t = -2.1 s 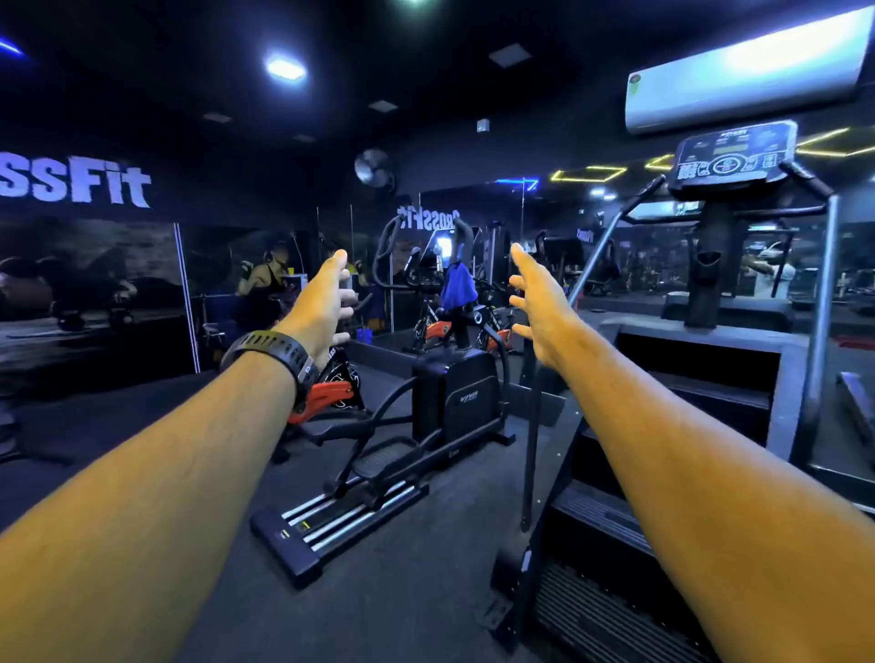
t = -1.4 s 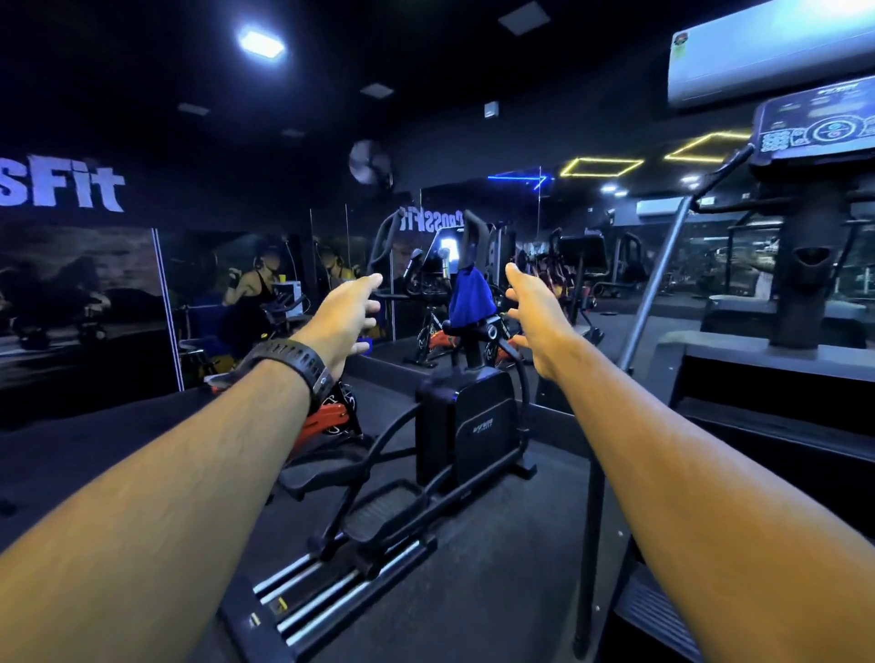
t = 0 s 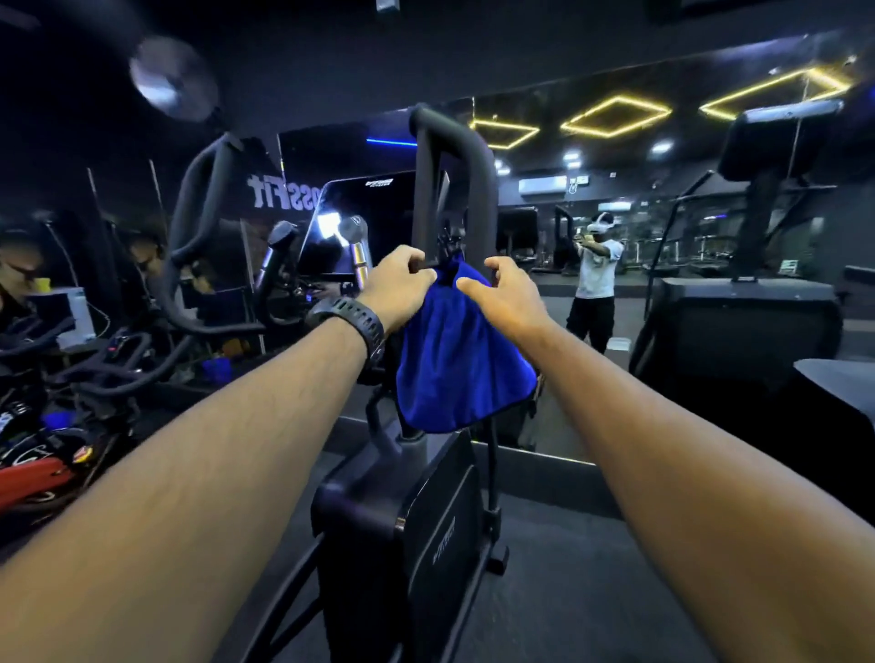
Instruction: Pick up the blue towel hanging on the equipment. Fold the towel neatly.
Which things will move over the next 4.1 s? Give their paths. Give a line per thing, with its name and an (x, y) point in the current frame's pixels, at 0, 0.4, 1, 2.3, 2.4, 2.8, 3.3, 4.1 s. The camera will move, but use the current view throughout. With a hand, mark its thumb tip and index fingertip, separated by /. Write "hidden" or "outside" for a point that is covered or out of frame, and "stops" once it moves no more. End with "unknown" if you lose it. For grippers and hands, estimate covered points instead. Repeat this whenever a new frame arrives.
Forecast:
blue and dark grey towel: (462, 353) (461, 351) (746, 435) hidden hidden hidden hidden hidden
left hand: (433, 271)/(429, 261) (425, 275)/(417, 263) (714, 347)/(730, 305) unknown
right hand: (459, 278)/(486, 261) (462, 277)/(484, 260) (791, 366)/(800, 381) unknown

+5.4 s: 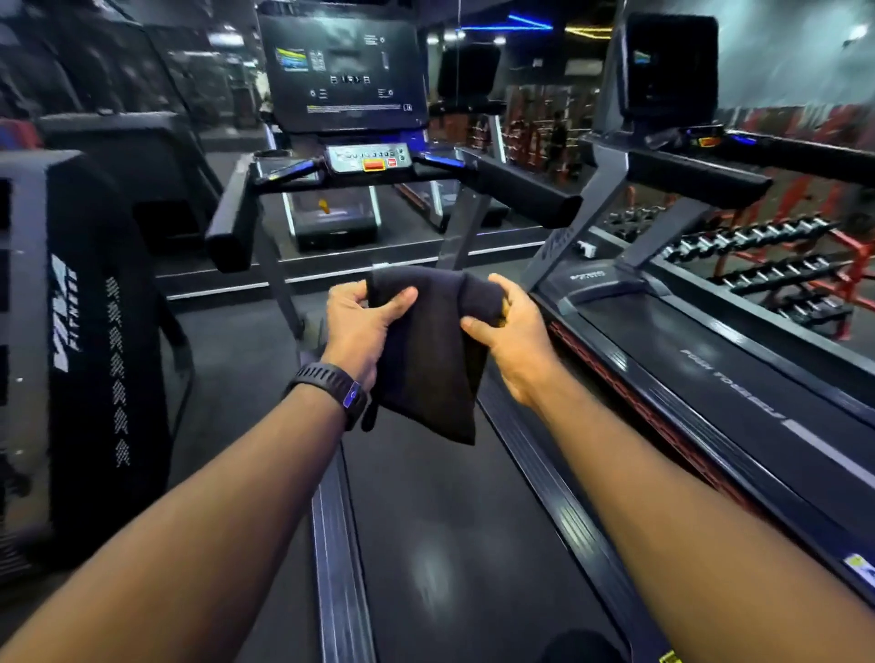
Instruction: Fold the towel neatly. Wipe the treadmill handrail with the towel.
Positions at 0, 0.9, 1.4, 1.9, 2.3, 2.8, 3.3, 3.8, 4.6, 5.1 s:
blue and dark grey towel: (431, 346) (434, 91) (329, 102) (279, 111) (214, 130) (199, 205) (214, 218) (204, 213) (219, 228) (201, 214)
left hand: (418, 296)/(408, 292) (416, 69)/(372, 46) (315, 105)/(294, 69) (260, 115)/(253, 95) (226, 171)/(185, 157) (227, 232)/(177, 242) (229, 228)/(186, 233) (231, 233)/(189, 241) (229, 217)/(191, 243) (233, 226)/(193, 247)
right hand: (464, 331)/(486, 282) (442, 70)/(459, 68) (337, 110)/(330, 77) (289, 125)/(266, 84) (254, 150)/(223, 132) (227, 216)/(201, 218) (207, 214)/(192, 225) (216, 214)/(200, 225) (196, 220)/(188, 238) (230, 220)/(203, 227)

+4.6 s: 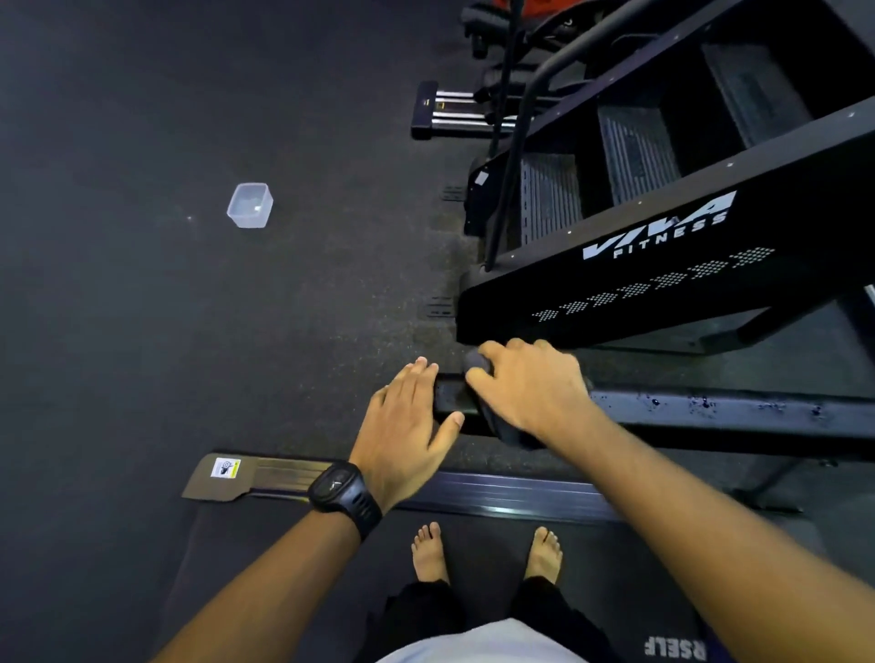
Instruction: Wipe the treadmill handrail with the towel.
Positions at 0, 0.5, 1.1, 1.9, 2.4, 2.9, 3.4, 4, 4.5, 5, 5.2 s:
blue and dark grey towel: (503, 394) (504, 368) (498, 377) (501, 388) (538, 397) (553, 386) (540, 374) (558, 408) (581, 410) (592, 390) (560, 387)
left hand: (459, 411)/(435, 361) (456, 417)/(429, 364) (458, 418)/(430, 366) (462, 417)/(433, 364) (463, 414)/(438, 362) (472, 415)/(445, 364) (482, 418)/(456, 366) (484, 415)/(462, 368) (492, 414)/(469, 369) (497, 412)/(475, 369) (497, 413)/(478, 369)
right hand: (475, 363)/(485, 354) (470, 412)/(477, 372) (448, 379)/(453, 354) (451, 370)/(457, 357) (488, 360)/(501, 363) (502, 375)/(520, 366) (497, 399)/(513, 374) (497, 360)/(509, 365) (525, 358)/(539, 370) (542, 371)/(562, 370) (504, 374)/(505, 362)

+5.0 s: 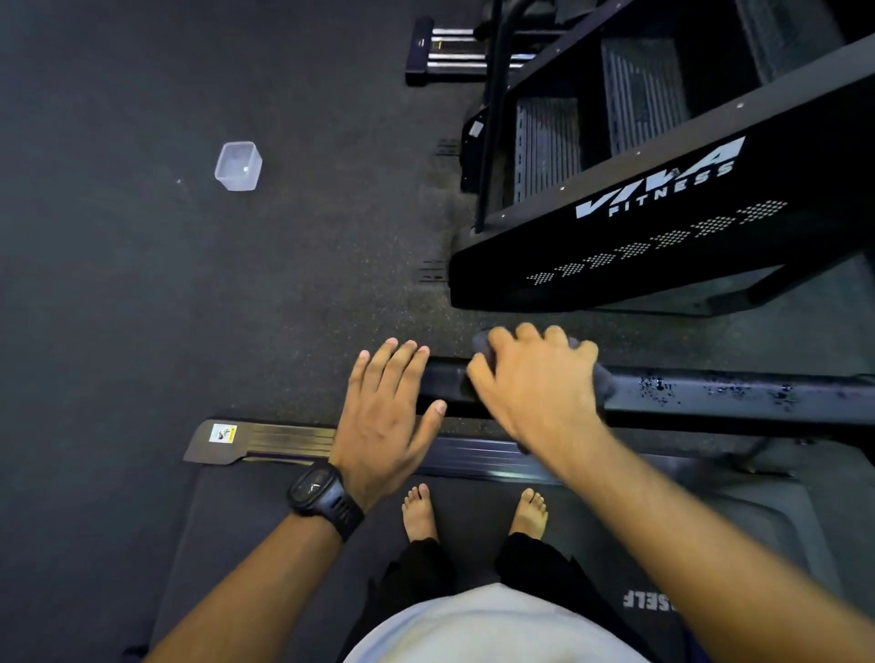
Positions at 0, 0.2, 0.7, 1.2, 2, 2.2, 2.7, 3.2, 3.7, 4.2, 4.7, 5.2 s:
blue and dark grey towel: (540, 372) (506, 369) (519, 372) (540, 392) (540, 379) (562, 372) (568, 360) (557, 361) (574, 370) (574, 381) (582, 392) (601, 393)
left hand: (436, 397)/(418, 350) (437, 397)/(422, 350) (448, 398)/(424, 352) (455, 394)/(433, 350) (466, 385)/(444, 353) (468, 383)/(446, 351) (479, 390)/(457, 350) (483, 396)/(462, 350) (494, 396)/(468, 351) (499, 398)/(473, 353) (506, 394)/(479, 354) (510, 392)/(481, 354)
right hand: (485, 352)/(512, 350) (443, 356)/(452, 341) (460, 357)/(470, 345) (472, 340)/(486, 345) (477, 349)/(488, 350) (505, 342)/(525, 345) (513, 377)/(534, 356) (504, 381)/(515, 361) (510, 363)/(519, 349) (513, 349)/(524, 348) (525, 342)/(538, 347) (539, 340)/(553, 349)

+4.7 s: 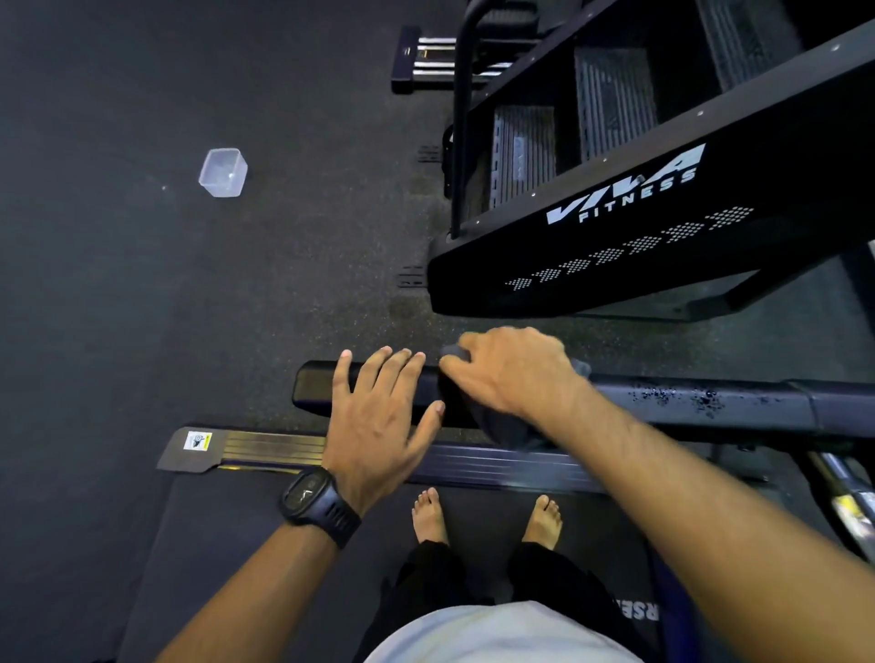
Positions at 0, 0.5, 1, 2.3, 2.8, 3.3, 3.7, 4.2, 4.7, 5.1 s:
blue and dark grey towel: (513, 399) (533, 400) (550, 388) (570, 403) (570, 392) (582, 372) (609, 382) (595, 370) (595, 373) (613, 372)
left hand: (433, 402)/(413, 361) (436, 400)/(414, 361) (442, 402)/(421, 359) (467, 402)/(448, 358) (472, 399)/(450, 359) (484, 398)/(463, 357) (495, 403)/(470, 362) (503, 406)/(479, 363) (510, 404)/(486, 363) (523, 404)/(496, 364)
right hand: (453, 349)/(473, 354) (470, 347)/(490, 355) (493, 347)/(520, 354) (502, 351)/(533, 358) (507, 350)/(536, 356) (518, 385)/(541, 373) (547, 370)/(568, 361) (536, 385)/(550, 374) (534, 378)/(547, 371) (548, 387)/(562, 371)

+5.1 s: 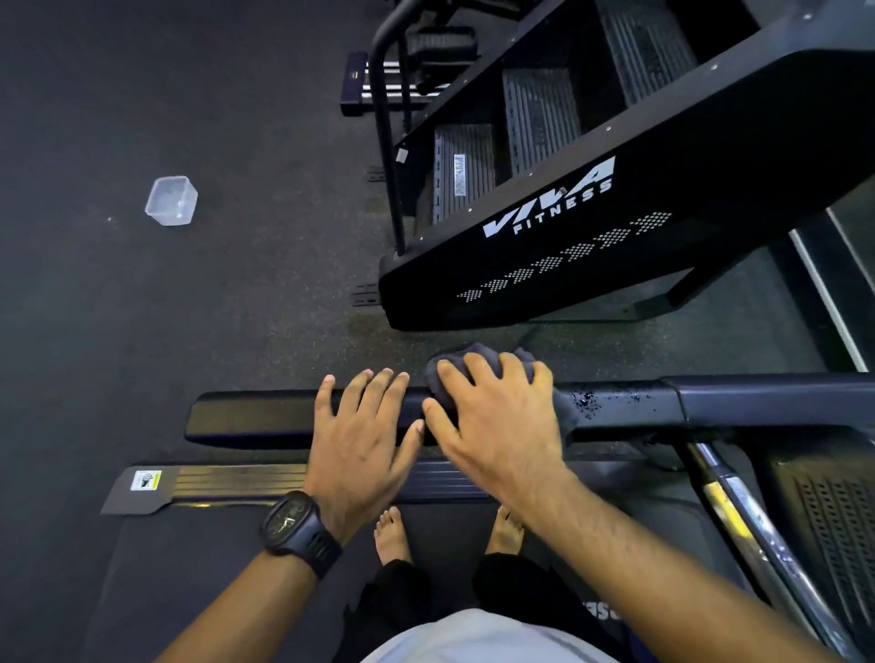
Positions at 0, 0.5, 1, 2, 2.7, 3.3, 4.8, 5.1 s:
blue and dark grey towel: (498, 383) (502, 386) (514, 406) (540, 410) (545, 394) (563, 404) (623, 401) (615, 404)
left hand: (415, 421)/(395, 382) (424, 416)/(405, 381) (428, 424)/(417, 383) (453, 422)/(433, 382) (469, 419)/(451, 378) (490, 416)/(468, 378) (533, 414)/(507, 375) (542, 418)/(515, 378)
right hand: (433, 403)/(455, 384) (442, 401)/(459, 386) (446, 371)/(469, 370) (483, 363)/(498, 370) (480, 384)/(499, 381) (502, 356)/(523, 365) (565, 360)/(587, 365) (557, 361)/(572, 369)

